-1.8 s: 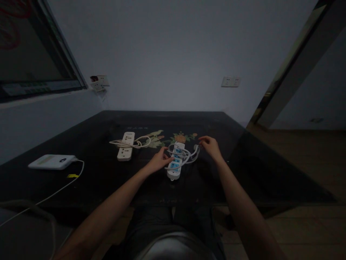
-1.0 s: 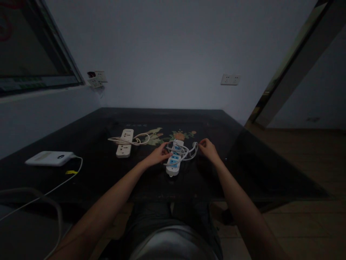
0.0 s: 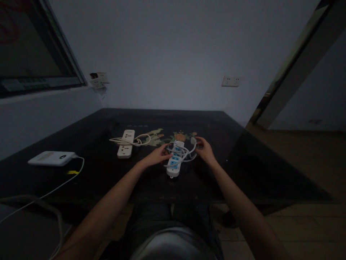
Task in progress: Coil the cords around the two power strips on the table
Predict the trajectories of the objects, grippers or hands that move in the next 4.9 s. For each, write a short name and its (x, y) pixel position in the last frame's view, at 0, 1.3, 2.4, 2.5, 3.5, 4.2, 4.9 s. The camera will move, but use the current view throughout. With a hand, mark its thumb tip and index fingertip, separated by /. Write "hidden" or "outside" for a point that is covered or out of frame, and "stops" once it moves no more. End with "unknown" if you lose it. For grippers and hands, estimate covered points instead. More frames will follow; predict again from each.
white power strip with blue sockets and cord: (176, 159) (175, 161) (175, 159) (175, 159) (174, 158) (173, 157) (188, 159)
left hand: (172, 156)/(171, 146) (197, 144)/(195, 145) unknown
right hand: (194, 149)/(194, 139) (196, 144)/(195, 142) (196, 150)/(197, 147) (196, 150)/(198, 147) (197, 178)/(199, 174) (169, 176)/(162, 165) (196, 175)/(187, 166)

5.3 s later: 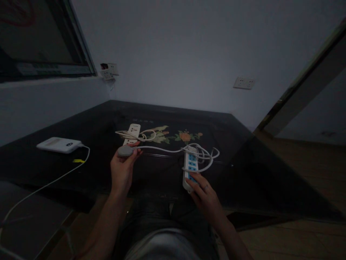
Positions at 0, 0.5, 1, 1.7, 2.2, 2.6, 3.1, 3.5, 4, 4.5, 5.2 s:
white power strip with blue sockets and cord: (191, 168) (191, 168) (192, 168) (190, 167) (191, 175) (191, 175) (192, 175) (192, 175) (192, 178) stops
left hand: (138, 150)/(133, 146) (145, 177)/(151, 162) (150, 161)/(150, 164) (178, 157)/(179, 159) (185, 153)/(186, 153) (190, 153)/(191, 151) (157, 163)/(160, 151) (166, 161)/(170, 155) (189, 155)/(190, 149) (185, 153)/(195, 143) (181, 154)/(186, 153)
right hand: (195, 190)/(185, 179) (192, 195)/(185, 182) (228, 162)/(221, 162) (196, 145)/(196, 141) (199, 146)/(199, 143) (199, 149)/(198, 149) (200, 150)/(198, 150) (200, 152)/(198, 149) (195, 154)/(194, 152) (197, 151)/(194, 151) (206, 145)/(206, 145)

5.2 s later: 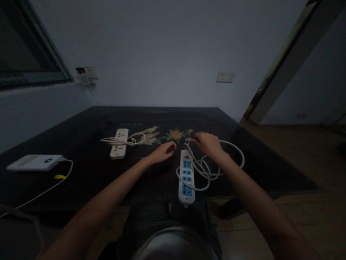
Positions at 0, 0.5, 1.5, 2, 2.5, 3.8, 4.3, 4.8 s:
white power strip with blue sockets and cord: (187, 175) (188, 177) (187, 176) (186, 176) (172, 169) (169, 169) (166, 168) (164, 164)
left hand: (172, 153)/(176, 151) (190, 168)/(196, 167) (196, 145)/(199, 144) (187, 139)/(186, 146) (166, 135)/(166, 142) (186, 167)/(187, 166) (185, 162)/(184, 163) (176, 154)/(179, 154)
right hand: (195, 141)/(195, 140) (238, 110)/(239, 108) (222, 153)/(219, 152) (217, 161)/(211, 157) (214, 168)/(207, 164) (298, 154)/(293, 152) (291, 154)/(296, 153) (275, 155)/(276, 150)

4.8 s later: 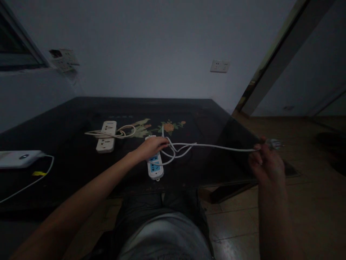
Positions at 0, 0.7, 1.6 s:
right hand: (261, 144)/(262, 139) (220, 132)/(224, 130) (196, 130)/(198, 132)

